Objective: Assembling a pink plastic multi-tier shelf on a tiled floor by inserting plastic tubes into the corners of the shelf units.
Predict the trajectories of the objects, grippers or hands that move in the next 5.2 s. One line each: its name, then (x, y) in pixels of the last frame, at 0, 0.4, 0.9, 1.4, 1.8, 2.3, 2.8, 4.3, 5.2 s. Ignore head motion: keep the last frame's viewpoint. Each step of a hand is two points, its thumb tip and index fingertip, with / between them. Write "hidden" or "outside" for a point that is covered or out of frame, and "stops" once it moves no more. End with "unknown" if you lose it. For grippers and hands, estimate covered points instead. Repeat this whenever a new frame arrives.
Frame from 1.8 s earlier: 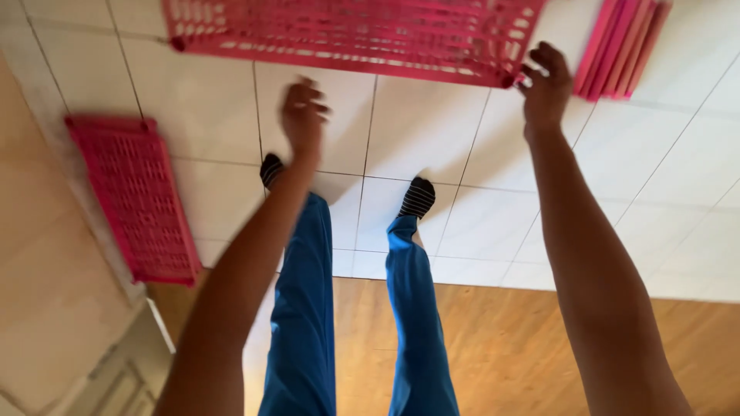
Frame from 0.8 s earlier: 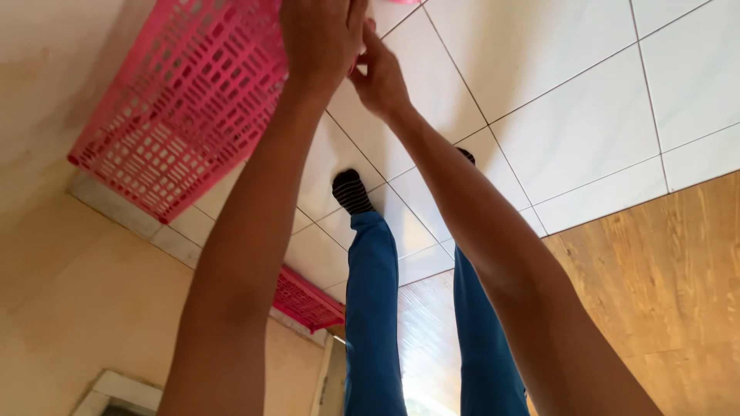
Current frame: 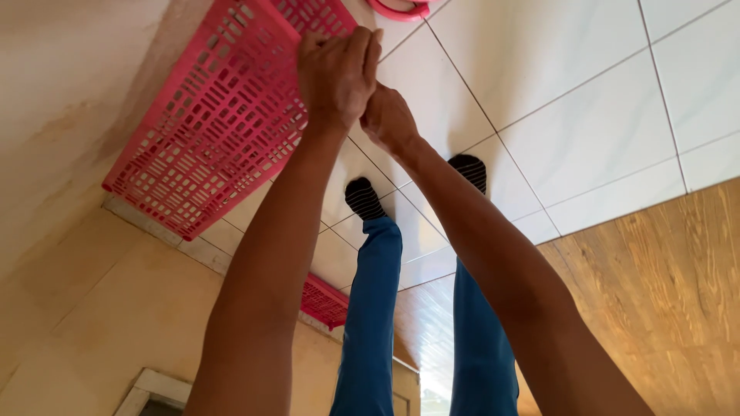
pink plastic lattice shelf rack: (225, 116) (226, 122) (234, 128) (233, 130) (239, 133) (247, 136) (268, 144) (263, 139) (249, 123)
left hand: (379, 31)/(365, 52) (391, 69)/(375, 84) (306, 8)/(289, 2) (294, 2)/(288, 14) outside/(289, 13) outside/(287, 16) outside/(304, 14) outside outside
right hand: (367, 106)/(366, 101) (370, 129)/(373, 125) (335, 14)/outside (307, 20)/outside (316, 36)/(298, 4) (316, 37)/(300, 7) (318, 10)/(327, 31) (430, 102)/(397, 106) (443, 98)/(400, 102)

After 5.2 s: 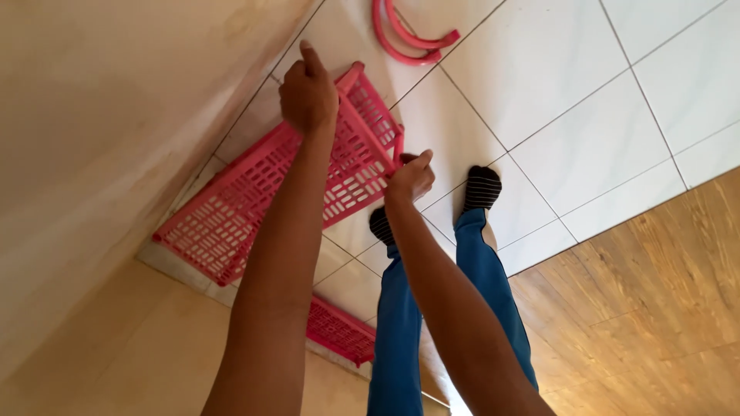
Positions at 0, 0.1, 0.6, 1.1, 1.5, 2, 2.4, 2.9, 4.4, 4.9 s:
pink plastic lattice shelf rack: (277, 191) (275, 193) (287, 164) (289, 169) (283, 180) (301, 241) stops
left hand: (304, 42)/(319, 73) (299, 59)/(315, 85) (325, 232)/(275, 187) (328, 223)/(264, 201) (300, 249)/(265, 250) (309, 276)/(304, 273) (324, 297)/(323, 296) (365, 247)/(359, 240) (528, 151)/(509, 151) (512, 102)/(498, 111)
right hand: (433, 151)/(399, 158) (430, 148)/(395, 156) (399, 103)/(384, 124) (421, 100)/(415, 106) (435, 95)/(431, 87) (456, 95)/(464, 75) (416, 156)/(425, 150) (426, 175)/(436, 165) (613, 146)/(609, 153) (544, 63)/(554, 49)

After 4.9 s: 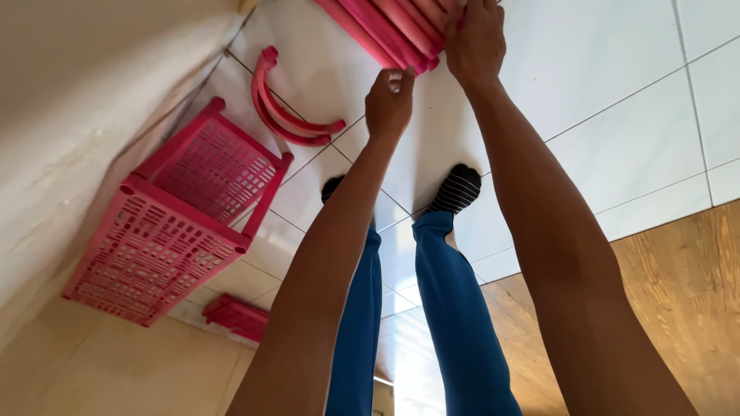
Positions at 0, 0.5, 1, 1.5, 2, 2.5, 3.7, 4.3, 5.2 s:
pink plastic tube: hidden (381, 33) (380, 37) (371, 120) (237, 254) outside (180, 341) (210, 269) (205, 253)
faded salmon-pink plastic tube: (451, 7) (423, 26) (475, 28) (623, 122) (394, 258) (79, 335) (48, 301) (80, 250) (94, 263)
left hand: (415, 67)/(405, 78) (415, 77)/(390, 83) (384, 98)/(378, 96) (363, 212)/(377, 204) (241, 315)/(257, 290) outside (158, 330)/(160, 321) (189, 261)/(192, 254) (193, 255)/(199, 244)
right hand: (452, 14)/outside (430, 65)/(439, 56) (493, 67)/(500, 58) (688, 157)/(687, 136) (469, 290)/(475, 245) outside/(34, 329) (67, 301)/(76, 288) (91, 256)/(99, 241) (90, 270)/(94, 257)

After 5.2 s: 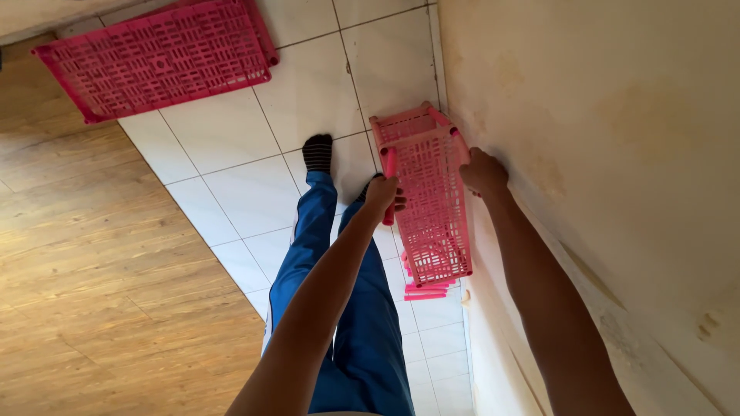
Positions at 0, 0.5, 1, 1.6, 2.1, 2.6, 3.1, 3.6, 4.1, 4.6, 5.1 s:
pink plastic tube: (390, 187) (392, 186) (392, 186) (393, 185) (395, 186) (395, 184) (391, 183) (393, 184) (401, 186) (403, 178) (408, 179)
left hand: (397, 181)/(398, 184) (397, 184)/(398, 185) (397, 181)/(400, 185) (396, 179)/(400, 184) (396, 179)/(397, 183) (397, 176)/(399, 180) (396, 179)/(397, 179) (398, 179)/(400, 180) (407, 174)/(410, 176) (411, 183)/(414, 183) (418, 178)/(418, 185)
right hand: (468, 168)/(468, 163) (470, 157)/(476, 149) (474, 157)/(478, 152) (471, 155)/(474, 153) (469, 158)/(474, 154) (471, 160)/(475, 156) (467, 155)/(462, 143) (461, 149)/(467, 143) (442, 177)/(445, 169) (443, 179)/(442, 180) (456, 184)/(454, 185)

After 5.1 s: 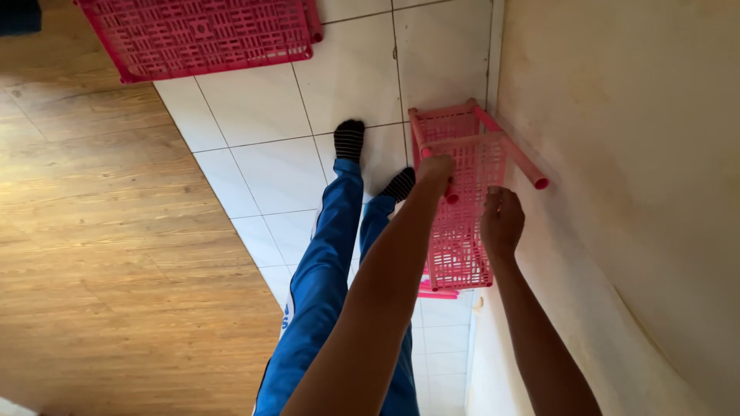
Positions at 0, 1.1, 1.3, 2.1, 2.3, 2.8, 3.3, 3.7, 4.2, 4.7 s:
pink plastic tube: (439, 176) (456, 78) (456, 78) (456, 78) hidden hidden hidden hidden hidden hidden
pink plastic tube: hidden hidden hidden (436, 309) (436, 309) (436, 309) (433, 298) (426, 300) (409, 302) (422, 277)
pink plastic tube: (438, 296) (438, 296) (438, 296) (438, 296) (438, 296) (438, 296) (443, 333) (446, 368) (475, 392) (484, 380)
left hand: (446, 173)/(446, 181) (380, 139)/(392, 150) (396, 173)/(403, 184) (404, 299)/(397, 301) (401, 307)/(393, 308) (397, 296)/(394, 292) (404, 285)/(412, 281) (398, 302)/(400, 291) (382, 306)/(379, 298) (402, 280)/(397, 271)
right hand: (494, 192)/(490, 191) (491, 229)/(485, 231) (486, 256)/(480, 256) (418, 350)/(412, 347) (406, 348)/(402, 344) (396, 299)/(397, 299) (395, 291)/(395, 293) (388, 313)/(387, 315) (416, 305)/(416, 306) (423, 291)/(420, 291)

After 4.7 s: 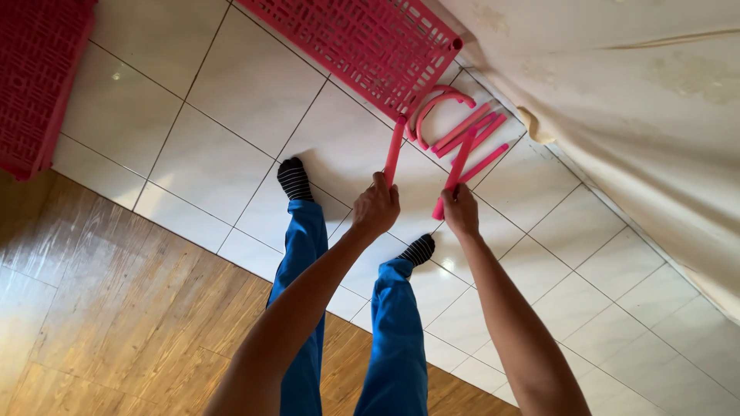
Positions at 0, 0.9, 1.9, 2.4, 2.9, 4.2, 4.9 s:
pink plastic tube: (393, 156) (413, 126) (418, 144) (428, 135) (412, 142) (405, 145) (396, 151)
pink plastic tube: (454, 171) (451, 141) (467, 67) (486, 42) (462, 49) (449, 51) (398, 78)
left hand: (395, 187)/(383, 182) (421, 148)/(415, 154) (430, 148)/(435, 160) (429, 149)/(432, 161) (431, 146)/(433, 158) (424, 138)/(427, 144) (373, 137)/(391, 154)
right hand: (446, 189)/(448, 194) (460, 162)/(456, 165) (492, 82)/(493, 87) (500, 46)/(510, 55) (480, 65)/(494, 60) (462, 64)/(483, 54) (425, 50)/(438, 54)

